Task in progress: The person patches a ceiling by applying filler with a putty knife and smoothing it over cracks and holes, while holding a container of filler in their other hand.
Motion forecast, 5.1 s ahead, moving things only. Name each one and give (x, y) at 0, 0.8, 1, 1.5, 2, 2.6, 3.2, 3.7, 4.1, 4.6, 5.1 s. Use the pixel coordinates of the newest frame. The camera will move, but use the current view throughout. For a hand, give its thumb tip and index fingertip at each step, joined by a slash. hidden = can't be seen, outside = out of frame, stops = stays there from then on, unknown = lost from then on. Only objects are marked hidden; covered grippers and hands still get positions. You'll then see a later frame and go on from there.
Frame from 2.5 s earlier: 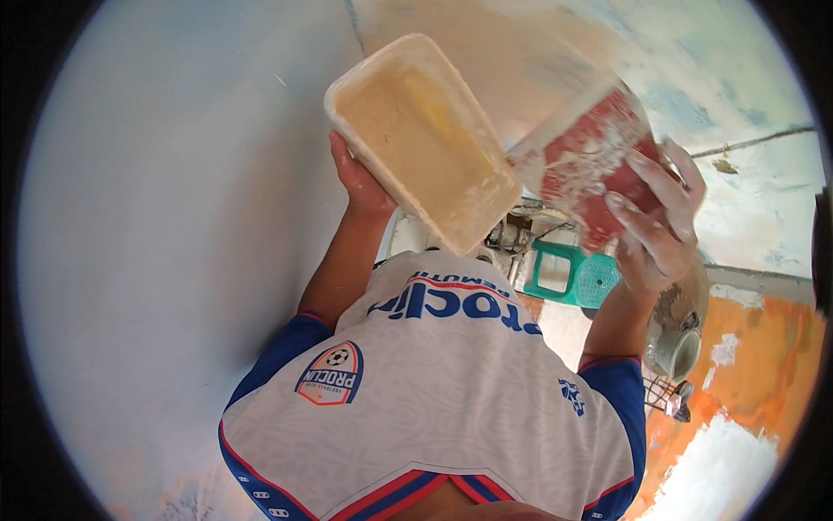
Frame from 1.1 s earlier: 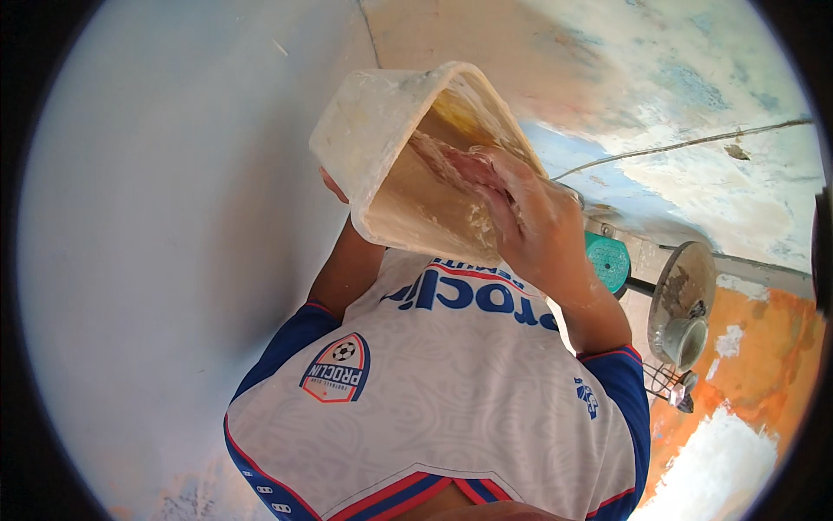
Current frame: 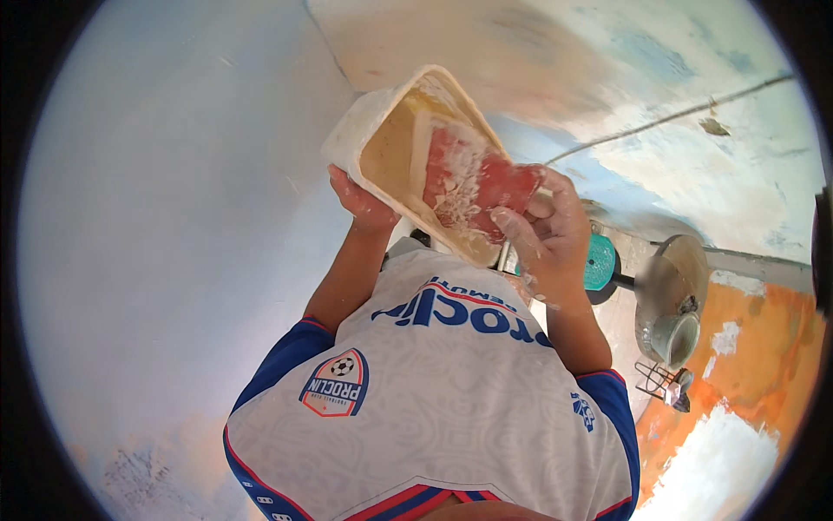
cream rectangular plastic filler tub: (416, 159) (542, 201) (532, 198) (460, 144) (413, 116) (373, 131) (377, 137) (371, 138) stops
red plastic putty scraper: (471, 182) (626, 268) (624, 261) (554, 164) (523, 84) (519, 70) (573, 64) (589, 72) (595, 85) (532, 73) (493, 64)
left hand: (324, 165)/(368, 119) (482, 202)/(512, 169) (469, 207)/(500, 168) (385, 161)/(420, 124) (339, 119)/(378, 96) (313, 127)/(349, 107) (314, 125)/(351, 107) (309, 131)/(344, 111) (308, 130)/(343, 111) unknown
right hand: (500, 214)/(517, 167) (633, 296)/(643, 277) (630, 292)/(641, 273) (584, 183)/(583, 167) (545, 90)/(548, 82) (537, 77)/(543, 71) (583, 75)/(587, 75) (594, 85)/(593, 82) (595, 95)/(594, 91) (545, 86)/(545, 84) (506, 72)/(503, 65)

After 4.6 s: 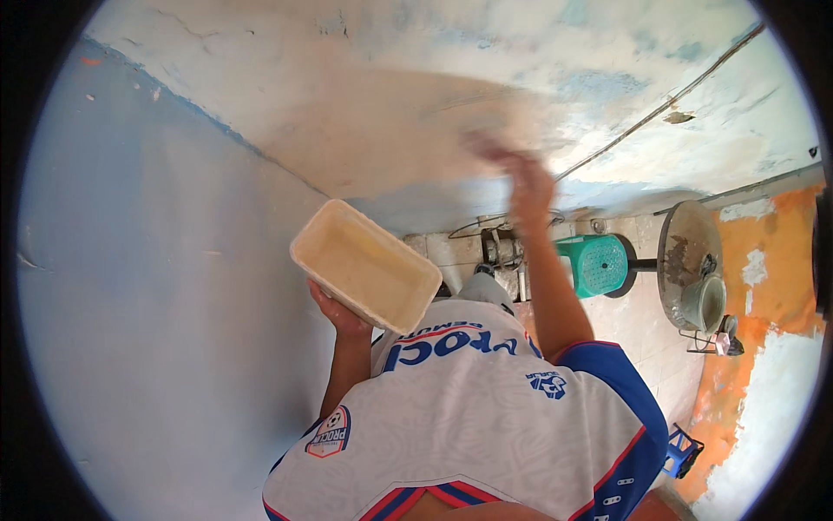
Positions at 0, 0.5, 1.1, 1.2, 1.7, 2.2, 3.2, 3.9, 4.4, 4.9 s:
cream rectangular plastic filler tub: (364, 262) (366, 265) (366, 262) (365, 262) (365, 267) (370, 262) hidden (394, 232) (446, 226) (548, 261)
red plastic putty scraper: (489, 148) (450, 152) (534, 113) (572, 114) (536, 135) (468, 156) (477, 144) (495, 196) (545, 224) (662, 238)
right hand: (507, 159)/(506, 155) (465, 156)/(460, 149) (547, 123)/(548, 118) (585, 133)/(583, 130) (548, 142)/(546, 139) (485, 161)/(488, 157) (489, 157)/(496, 151) (522, 210)/(520, 198) (571, 216)/(570, 185) (681, 241)/(689, 218)

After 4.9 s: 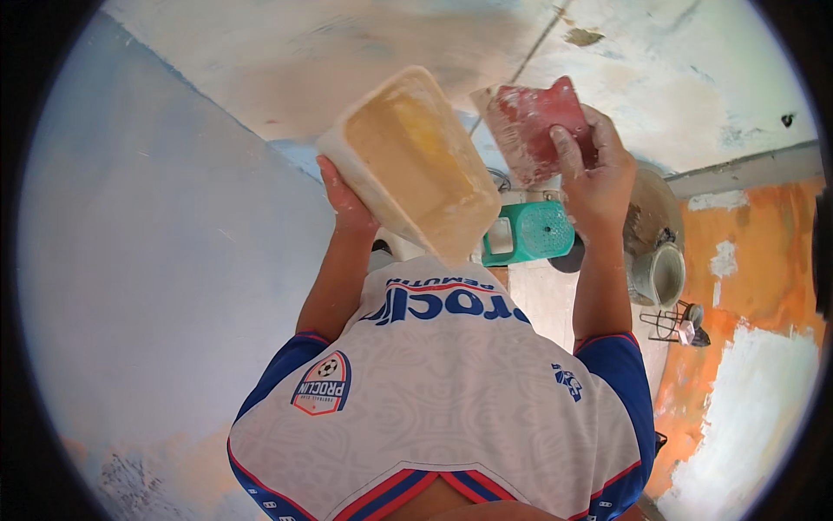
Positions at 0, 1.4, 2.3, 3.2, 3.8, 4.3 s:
cream rectangular plastic filler tub: (411, 164) (445, 200) (438, 199) (454, 196) (410, 186) (308, 151)
red plastic putty scraper: (534, 130) (547, 230) (555, 222) (558, 226) (471, 178) (338, 121)
left hand: (313, 156)/(360, 118) (359, 276)/(367, 197) (355, 304)/(346, 206) (374, 299)/(366, 207) (361, 277)/(349, 206) (271, 215)/(264, 174)
right hand: (560, 133)/(570, 110) (565, 251)/(575, 249) (579, 269)/(582, 267) (581, 263)/(588, 264) (506, 203)/(511, 201) (355, 124)/(350, 121)

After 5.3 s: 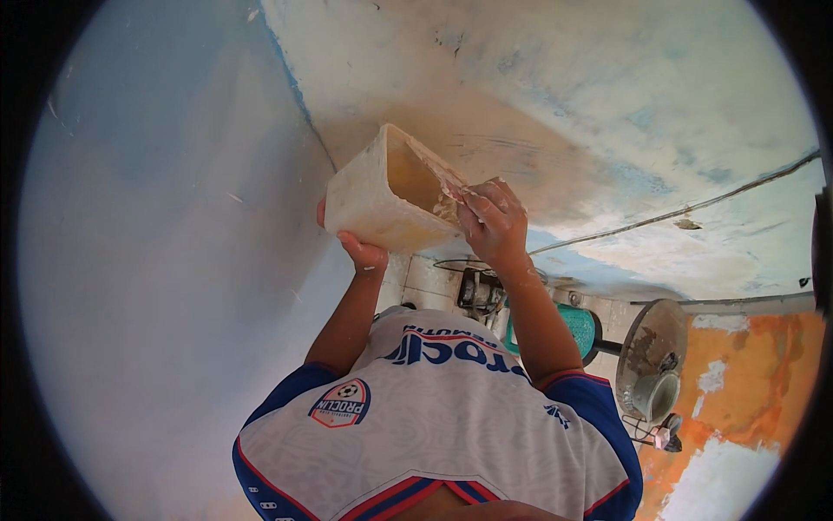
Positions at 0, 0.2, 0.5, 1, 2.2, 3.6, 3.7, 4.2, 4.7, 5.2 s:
cream rectangular plastic filler tub: (393, 191) (392, 192) (391, 201) (365, 237) hidden hidden (368, 253) (373, 256) stops
red plastic putty scraper: (446, 186) (452, 186) (458, 172) (520, 159) (483, 166) (569, 169) (598, 183) (544, 186) (482, 185) (459, 167)
left hand: (336, 235)/(329, 191) (333, 236)/(329, 192) (315, 242)/(327, 196) (289, 271)/(311, 225) unknown
right hand: (465, 202)/(464, 196) (466, 206)/(467, 199) (476, 204)/(484, 198) (532, 173)/(540, 171) (500, 180)/(505, 183) (575, 180)/(587, 173) (600, 201)/(611, 193) (550, 204)/(559, 200) (489, 198)/(502, 193) (473, 183)/(479, 170)

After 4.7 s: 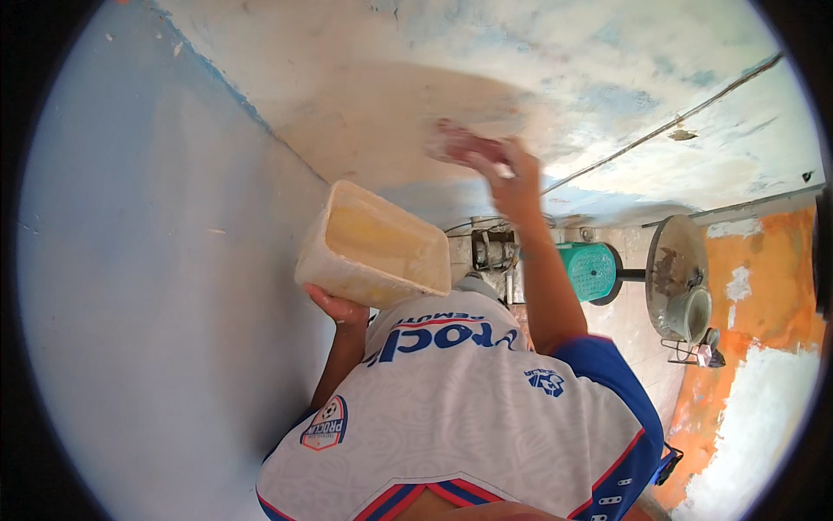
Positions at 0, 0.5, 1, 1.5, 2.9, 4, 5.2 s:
cream rectangular plastic filler tub: (374, 247) (374, 246) (373, 250) (372, 250) (374, 252) (379, 258) (405, 303)
red plastic putty scraper: (461, 145) (432, 134) (473, 117) (538, 118) (548, 129) (488, 152) (519, 157)
left hand: (301, 288)/(320, 245) (300, 286)/(322, 242) (299, 291)/(317, 249) (298, 292)/(319, 245) (302, 294)/(323, 250) (305, 301)/(323, 254) (338, 360)/(347, 311)
right hand: (472, 155)/(484, 147) (451, 145)/(454, 130) (485, 122)/(494, 118) (544, 126)/(553, 117) (553, 150)/(562, 148) (498, 160)/(504, 156) (523, 170)/(531, 161)

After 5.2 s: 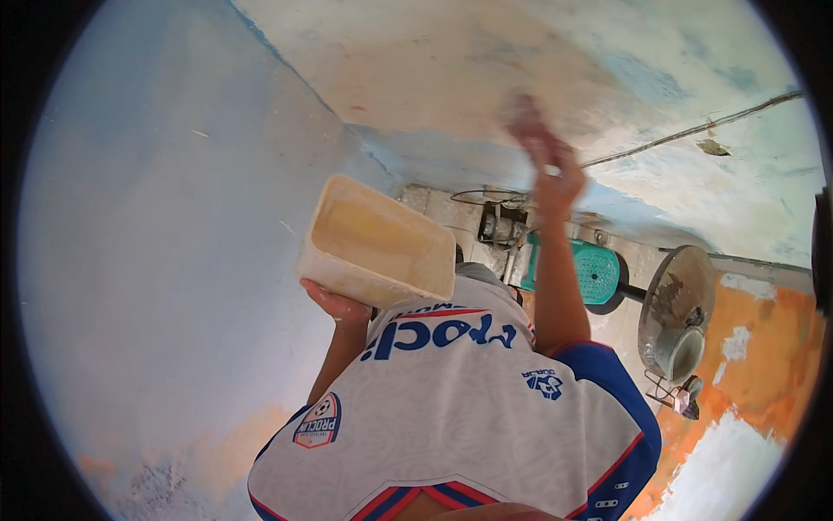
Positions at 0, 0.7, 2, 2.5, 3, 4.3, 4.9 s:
cream rectangular plastic filler tub: (377, 245) (346, 218) (343, 196) (346, 193) (343, 198) stops
red plastic putty scraper: (530, 125) (492, 111) (423, 84) (538, 91) (642, 134) (564, 129) (669, 160)
left hand: (296, 282)/(320, 239) (270, 247)/(295, 211) (268, 217)/(299, 182) (271, 215)/(301, 181) (269, 220)/(295, 189) stops
right hand: (530, 139)/(543, 134) (499, 129)/(513, 128) (434, 97)/(446, 90) (546, 115)/(558, 114) (643, 147)/(651, 150) (571, 156)/(574, 155) (663, 176)/(667, 186)

